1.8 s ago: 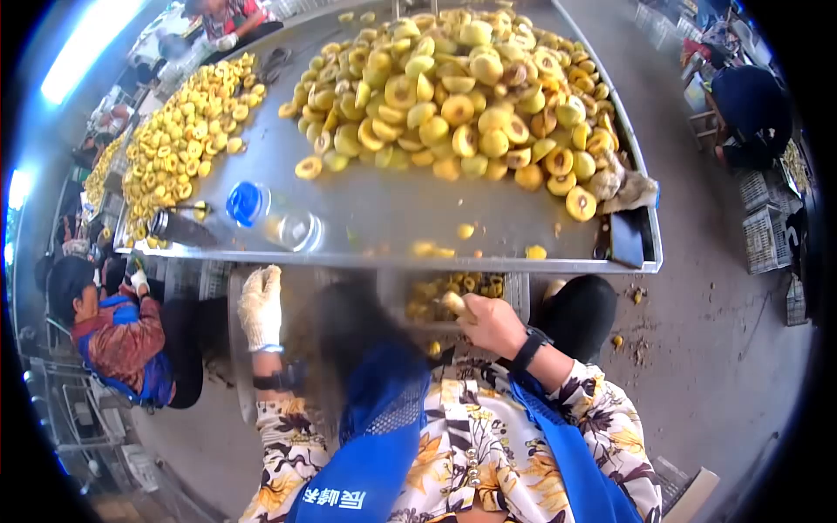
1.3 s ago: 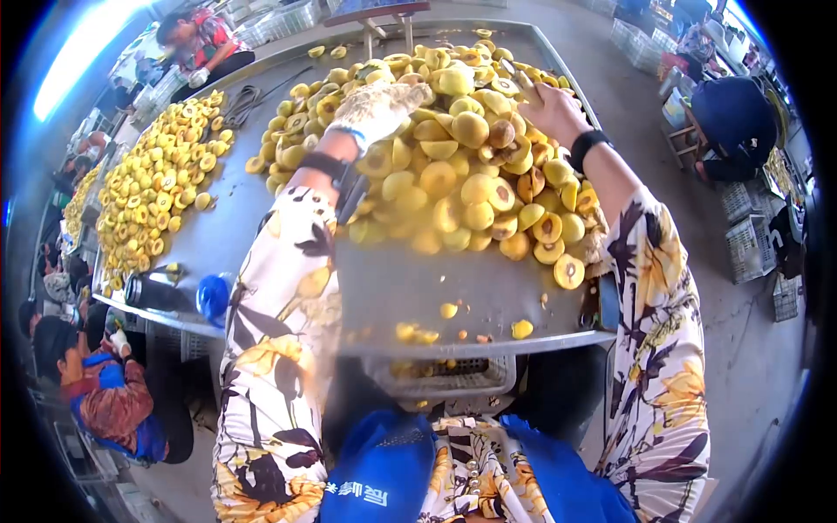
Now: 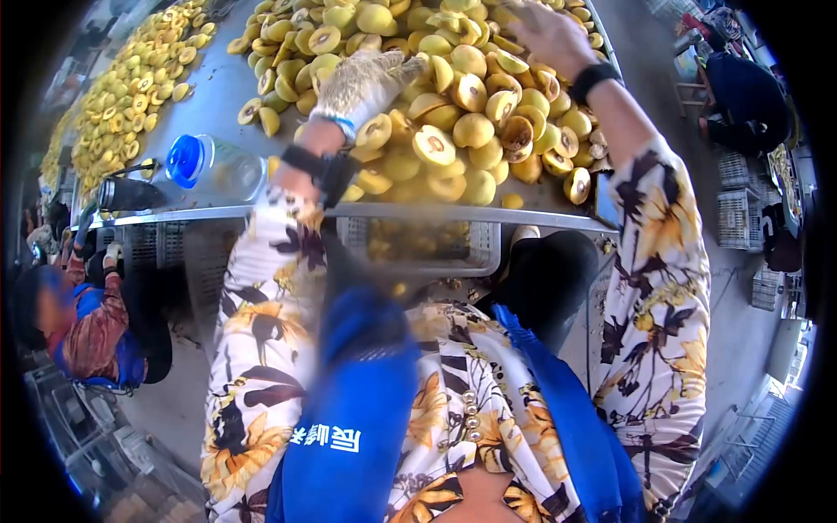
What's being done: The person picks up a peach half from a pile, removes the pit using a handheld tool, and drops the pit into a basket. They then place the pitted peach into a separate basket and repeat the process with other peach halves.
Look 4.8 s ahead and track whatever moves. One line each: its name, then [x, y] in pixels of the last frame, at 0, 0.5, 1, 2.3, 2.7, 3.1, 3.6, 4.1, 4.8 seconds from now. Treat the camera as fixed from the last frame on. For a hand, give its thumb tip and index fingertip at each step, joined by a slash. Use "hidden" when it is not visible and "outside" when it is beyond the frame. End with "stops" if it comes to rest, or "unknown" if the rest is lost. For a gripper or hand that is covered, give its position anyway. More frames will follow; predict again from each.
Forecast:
wooden-handled pitting tool: [505, 75] [512, 192] [458, 201] [424, 217] [414, 228] [411, 243] [405, 243] [410, 244] [397, 253]
pile of peach halves: [432, 92] [433, 168] stops
yellow peach half: hidden hidden [433, 148] [404, 222] [399, 220] [405, 226] [404, 224] [411, 217] [401, 228]
left hand: [401, 81]/[416, 69] [452, 160]/[447, 130] [433, 167]/[410, 160] [370, 191]/[397, 188] [365, 188]/[392, 195] [395, 196]/[405, 208] [395, 190]/[406, 206] [403, 204]/[406, 201] [392, 200]/[401, 200]
right hand: [507, 28]/[516, 12] [490, 207]/[502, 194] [434, 223]/[463, 177] [414, 237]/[428, 218] [417, 258]/[430, 246] [415, 274]/[422, 258] [401, 273]/[411, 258] [407, 268]/[408, 261] [394, 286]/[390, 276]

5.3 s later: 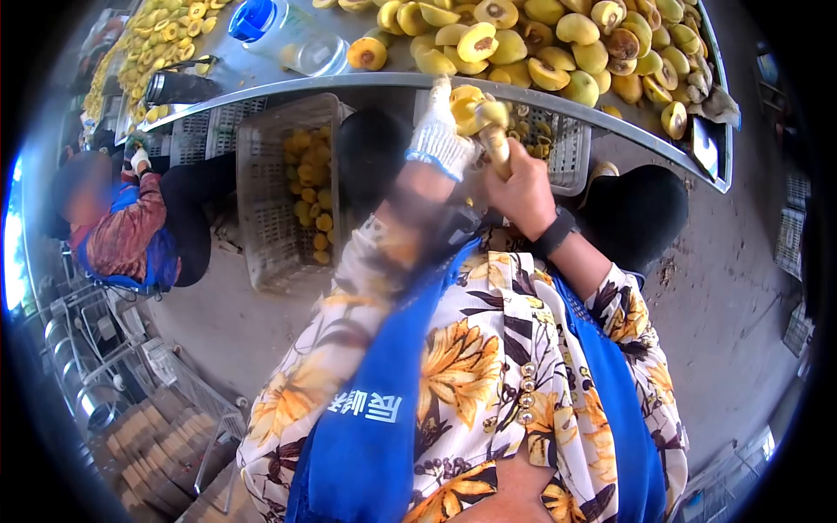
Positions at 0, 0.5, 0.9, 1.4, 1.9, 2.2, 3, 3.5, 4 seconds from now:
wooden-handled pitting tool: [496, 141] [517, 98] [473, 117] [475, 122] [485, 140] [538, 133] [485, 134] [478, 151] [486, 144]
yellow peach half: [467, 110] [489, 122] [457, 113] [469, 126] hidden hidden hidden hidden hidden
orange-yellow peach half: [368, 54] [368, 54] [368, 54] [368, 54] [368, 54] [378, 42] [459, 103] [467, 117] [482, 111]
left hand: [449, 83]/[475, 86] [499, 112]/[486, 99] [474, 120]/[475, 112] [483, 123]/[484, 123] [345, 65]/[337, 58] [386, 32]/[376, 33] [431, 65]/[463, 79] [448, 78]/[467, 94] [467, 88]/[478, 90]
right hand: [489, 163]/[497, 150] [497, 121]/[507, 118] [472, 138]/[488, 135] [485, 138]/[497, 133] [498, 160]/[498, 138] [522, 146]/[536, 130] [477, 159]/[497, 152] [473, 180]/[488, 171] [482, 177]/[498, 167]

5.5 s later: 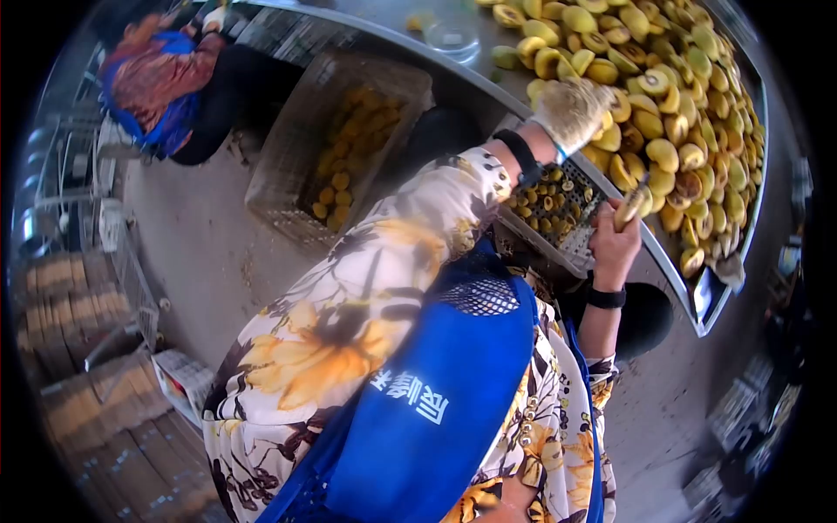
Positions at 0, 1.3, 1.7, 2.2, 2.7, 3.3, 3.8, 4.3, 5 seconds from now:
wooden-handled pitting tool: [632, 204] [568, 184] [574, 188] [556, 195] [551, 201] [571, 207] [578, 211] [596, 174] [562, 188]
yellow peach half: [600, 120] [574, 154] [589, 162] [573, 168] [574, 177] [451, 95] hidden hidden hidden
yellow peach half: hidden [571, 110] [571, 110] [571, 110] [571, 110] [571, 110] [587, 109] [610, 170] [611, 182]
left hand: [599, 116]/[598, 100] [565, 137]/[575, 148] [590, 164]/[595, 163] [578, 155]/[583, 154] [582, 137]/[581, 153] [439, 50]/[453, 67] [590, 113]/[575, 91] [571, 114]/[592, 136] [581, 107]/[586, 152]
right hand: [605, 204]/[609, 204] [551, 203]/[566, 210] [553, 203]/[567, 211] [541, 214]/[550, 213] [534, 223]/[532, 225] [553, 226]/[549, 227] [565, 221]/[568, 215] [579, 176]/[591, 175] [550, 213]/[564, 218]

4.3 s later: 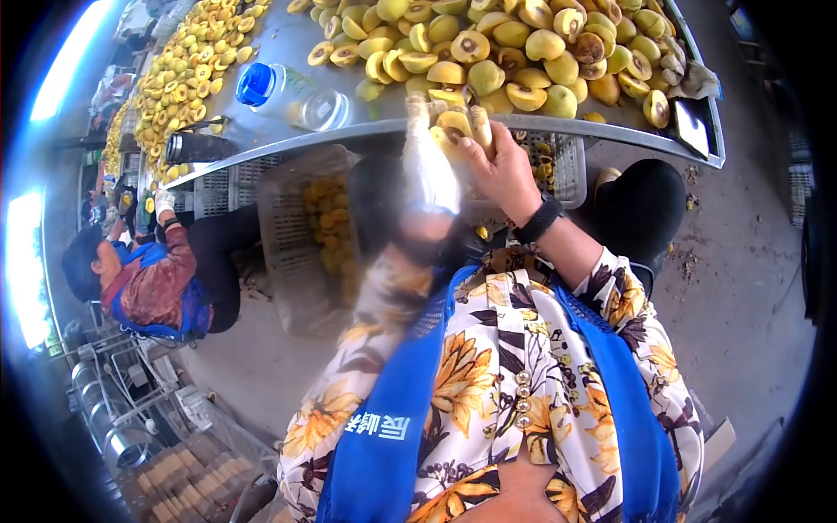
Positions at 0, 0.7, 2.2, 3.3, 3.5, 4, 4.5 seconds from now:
wooden-handled pitting tool: [480, 126] [468, 161] [466, 173] [471, 187] [474, 182] [507, 98] [486, 131]
yellow peach half: [451, 129] [452, 142] [460, 149] hidden hidden hidden hidden
yellow peach half: [447, 97] [447, 97] [447, 97] [447, 97] [447, 97] [457, 91] [449, 124]
left hand: [414, 103]/[451, 99] [410, 93]/[454, 118] [449, 110]/[463, 125] [318, 138]/[313, 146] [454, 95]/[421, 92] [457, 108]/[441, 69] [424, 97]/[434, 91]
right hand: [465, 143]/[480, 128] [475, 188]/[491, 181] [461, 207]/[461, 200] [467, 209]/[471, 205] [468, 201]/[470, 190] [488, 111]/[490, 109] [465, 152]/[490, 138]

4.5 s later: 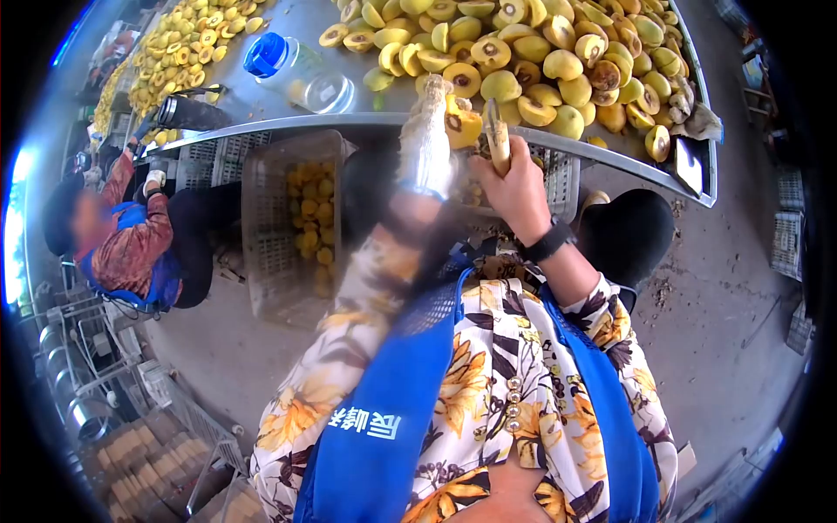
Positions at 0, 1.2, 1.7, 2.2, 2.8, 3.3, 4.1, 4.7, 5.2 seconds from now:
wooden-handled pitting tool: [497, 139] [469, 168] [475, 172] [475, 176] [467, 177] [478, 172] [471, 185] [472, 192] [465, 183]
yellow peach half: [462, 126] [463, 133] [475, 139] [474, 143] [465, 146] [470, 140] [472, 153] [471, 159] [460, 158]
left hand: [442, 95]/[451, 91] [451, 115]/[459, 109] [464, 112]/[472, 125] [452, 111]/[471, 126] [446, 114]/[460, 130] [457, 101]/[472, 122] [463, 117]/[476, 138] [468, 140]/[470, 150] [451, 133]/[471, 143]
right hand: [474, 156]/[499, 147] [458, 200]/[457, 207] [460, 200]/[466, 200] [469, 204]/[483, 193] [466, 205]/[478, 194] [472, 192]/[479, 193] [466, 223]/[466, 219] [465, 221]/[467, 216] [469, 220]/[480, 204]

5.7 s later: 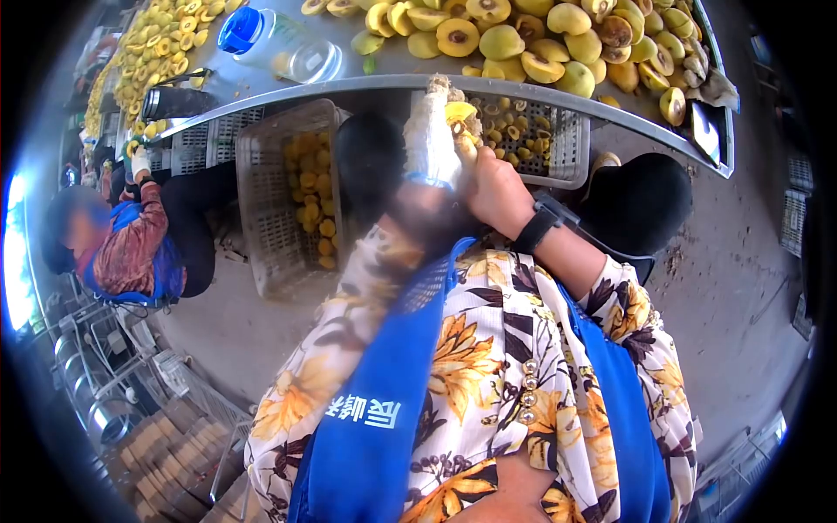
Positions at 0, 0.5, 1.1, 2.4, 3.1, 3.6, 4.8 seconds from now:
wooden-handled pitting tool: [466, 148] [477, 165] [474, 152] [477, 176] [480, 156] [492, 155] [514, 84]
yellow peach half: [459, 115] [467, 130] [458, 131] [475, 143] [453, 127] hidden hidden
yellow peach half with dark pit: [458, 37] [458, 37] [458, 37] [458, 37] [458, 37] [458, 37] [483, 94]
left hand: [438, 85]/[455, 101] [461, 101]/[468, 116] [420, 91]/[464, 100] [449, 86]/[486, 126] [421, 96]/[455, 104] [298, 98]/[296, 102] [464, 63]/[484, 66]
right hand: [471, 181]/[480, 168] [473, 197]/[473, 193] [486, 183]/[485, 158] [468, 204]/[470, 202] [466, 192]/[468, 185] [482, 175]/[501, 165] [498, 101]/[516, 87]

